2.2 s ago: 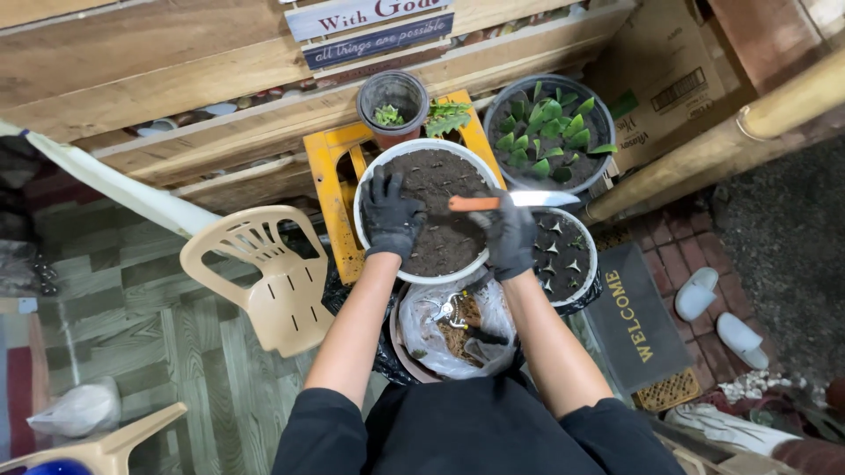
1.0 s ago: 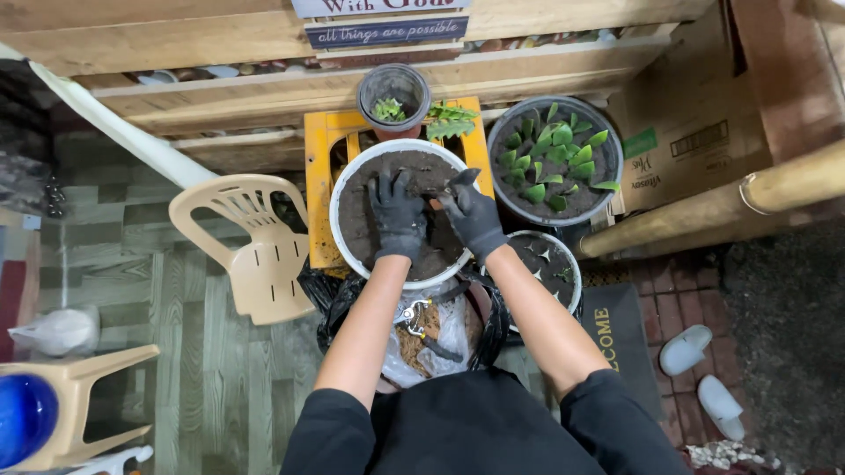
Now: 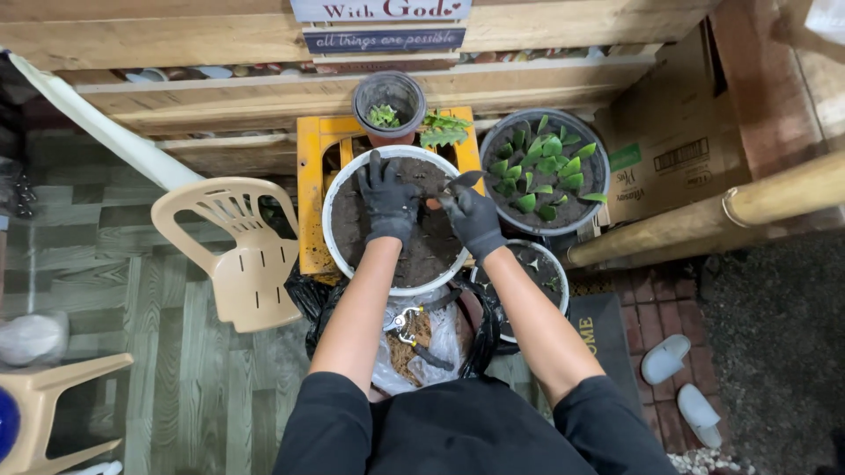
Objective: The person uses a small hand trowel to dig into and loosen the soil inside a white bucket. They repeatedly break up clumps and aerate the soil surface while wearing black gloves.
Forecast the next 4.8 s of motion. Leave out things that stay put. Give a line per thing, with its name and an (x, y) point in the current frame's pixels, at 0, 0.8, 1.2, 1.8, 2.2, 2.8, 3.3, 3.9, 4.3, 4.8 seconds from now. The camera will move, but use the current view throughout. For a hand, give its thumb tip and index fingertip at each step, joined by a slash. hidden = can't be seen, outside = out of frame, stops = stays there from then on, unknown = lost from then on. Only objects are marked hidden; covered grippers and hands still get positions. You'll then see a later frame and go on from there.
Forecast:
orange-handled knife-like trowel: (456, 189) (471, 188) (428, 197) (430, 175) (414, 165) (431, 171) (517, 215) (401, 179) (391, 165) (394, 166)
left hand: (415, 200)/(417, 197) (414, 205)/(417, 197) (390, 209)/(393, 198) (384, 201)/(386, 196) (386, 196)/(385, 192) (386, 175)/(380, 165) (341, 213)/(345, 200) (364, 209)/(362, 195) (360, 206)/(357, 197) (356, 204)/(355, 193)
right hand: (445, 197)/(449, 187) (455, 191)/(455, 186) (421, 201)/(417, 193) (412, 185)/(416, 179) (408, 175)/(411, 164) (422, 184)/(425, 172) (505, 214)/(495, 208) (391, 188)/(396, 179) (381, 179)/(384, 170) (384, 181)/(389, 173)

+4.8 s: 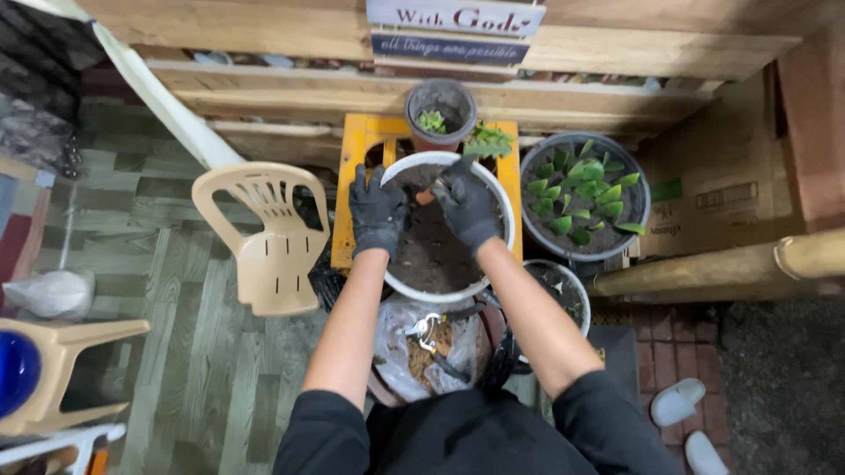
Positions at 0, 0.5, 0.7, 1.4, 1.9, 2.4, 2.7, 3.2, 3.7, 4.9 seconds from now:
orange-handled knife-like trowel: (446, 179) (453, 193) (432, 203) (424, 178) (393, 168) (406, 164) (421, 157) (444, 171) (461, 159) (478, 164)
left hand: (399, 211)/(401, 200) (403, 219)/(402, 208) (393, 207)/(395, 196) (391, 203)/(389, 193) (370, 203)/(368, 192) (376, 200)/(371, 195) (378, 210)/(380, 198) (379, 204)/(377, 193) (414, 184)/(410, 178) (423, 192)/(425, 177)
right hand: (434, 192)/(439, 185) (440, 207)/(446, 198) (421, 212)/(424, 205) (415, 188)/(422, 183) (391, 181)/(391, 172) (404, 173)/(396, 163) (413, 171)/(408, 174) (432, 185)/(432, 180) (443, 172)/(447, 166) (465, 174)/(472, 165)

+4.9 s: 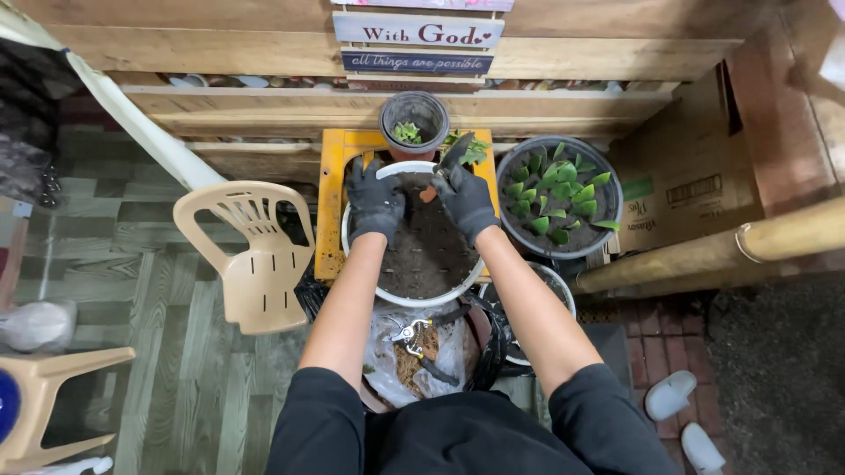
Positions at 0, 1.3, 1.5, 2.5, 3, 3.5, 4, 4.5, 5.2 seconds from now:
orange-handled knife-like trowel: (446, 168) (442, 168) (439, 169) (442, 189) (437, 181) (433, 211) (431, 194) (418, 186) (444, 204)
left hand: (397, 198)/(398, 184) (407, 176)/(404, 164) (408, 182)/(408, 171) (405, 207)/(408, 202) (405, 210)/(407, 206) (390, 213)/(396, 208) (388, 211)/(389, 209) (381, 205)/(377, 195) (409, 211)/(413, 209)
right hand: (434, 178)/(441, 169) (433, 174)/(441, 169) (430, 177)/(440, 161) (431, 200)/(440, 195) (425, 193)/(436, 194) (424, 219)/(428, 207) (420, 203)/(424, 198) (411, 194)/(413, 189) (435, 213)/(443, 203)

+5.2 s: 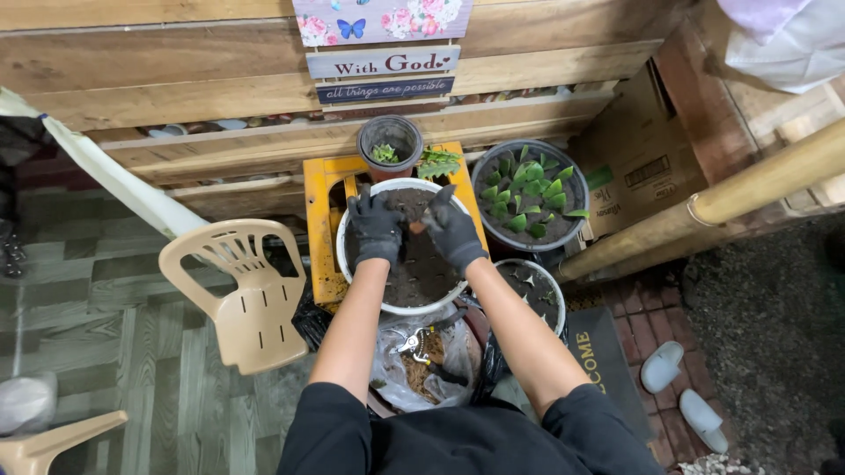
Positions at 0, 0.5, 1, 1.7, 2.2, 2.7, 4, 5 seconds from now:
orange-handled knife-like trowel: (433, 210) (472, 203) (463, 189) (436, 199) (447, 197) (468, 199) (448, 189) (475, 189)
left hand: (399, 222)/(403, 220) (414, 228)/(411, 216) (414, 228)/(411, 217) (407, 231)/(407, 220) (409, 231)/(410, 226) (426, 230)/(425, 224) (406, 223)/(404, 210) (427, 230)/(427, 214)
right hand: (425, 220)/(432, 210) (457, 213)/(461, 213) (449, 200)/(454, 195) (429, 208)/(432, 202) (438, 207)/(442, 200) (456, 207)/(464, 209) (437, 199)/(440, 192) (458, 197)/(460, 195)

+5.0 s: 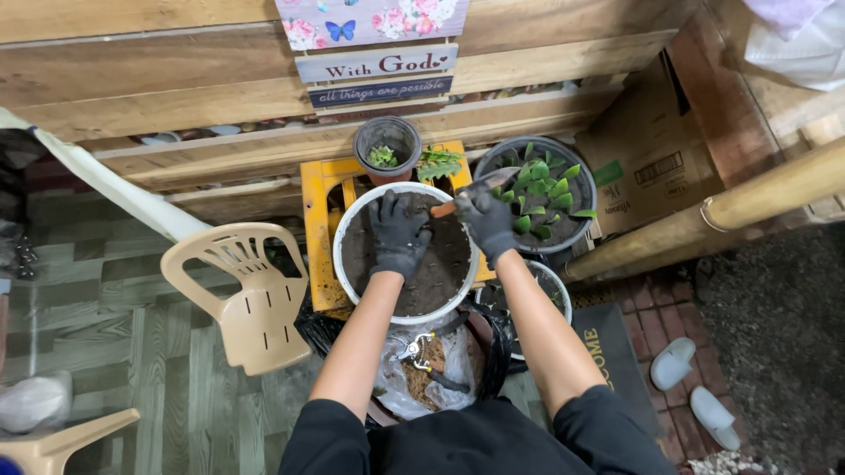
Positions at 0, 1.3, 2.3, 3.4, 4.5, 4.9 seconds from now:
orange-handled knife-like trowel: (474, 193) (471, 220) (482, 191) (469, 216) (468, 191) (443, 193)
left hand: (425, 235)/(425, 219) (436, 220)/(439, 220) (436, 226)/(437, 214) (438, 222)/(439, 218) (401, 211)/(403, 200) (393, 207)/(400, 202)
right hand: (457, 201)/(459, 199) (461, 227)/(461, 217) (471, 201)/(473, 192) (462, 224)/(461, 216) (457, 203)/(460, 199) (439, 202)/(440, 193)

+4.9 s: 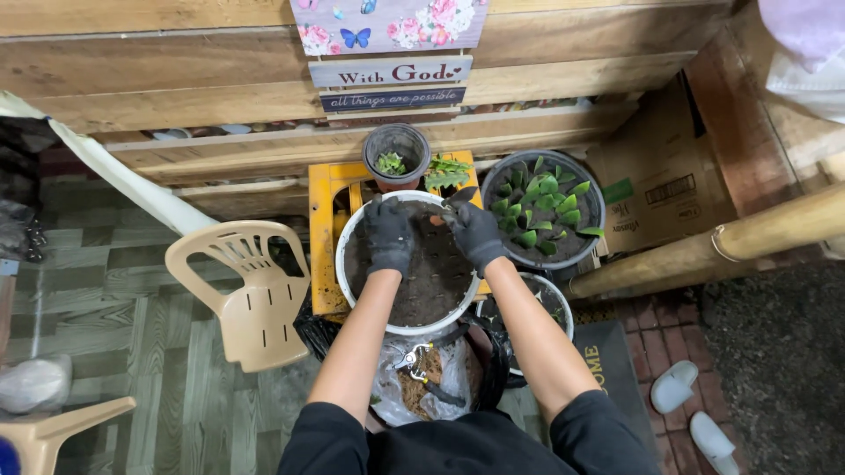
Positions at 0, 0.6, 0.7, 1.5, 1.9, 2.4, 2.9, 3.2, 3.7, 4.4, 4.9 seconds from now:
orange-handled knife-like trowel: (453, 206) (470, 193) (465, 189) (457, 192) (454, 193) (458, 203) (447, 214) (425, 216) (435, 194) (437, 188) (421, 195)
left hand: (403, 215)/(409, 211) (425, 219)/(420, 212) (422, 211)/(419, 209) (418, 206)/(411, 206) (425, 210)/(423, 203) (421, 217)/(423, 212) (379, 218)/(384, 214) (396, 230)/(397, 220) (401, 225)/(394, 211) (401, 217)/(378, 198) (396, 226)/(390, 204)
right hand: (449, 214)/(450, 205) (454, 201)/(460, 196) (449, 196)/(455, 188) (450, 198)/(453, 190) (448, 200)/(452, 193) (451, 210)/(456, 208) (438, 221)/(439, 213) (420, 224)/(412, 216) (426, 204)/(431, 200) (428, 198)/(431, 194) (413, 202)/(418, 197)

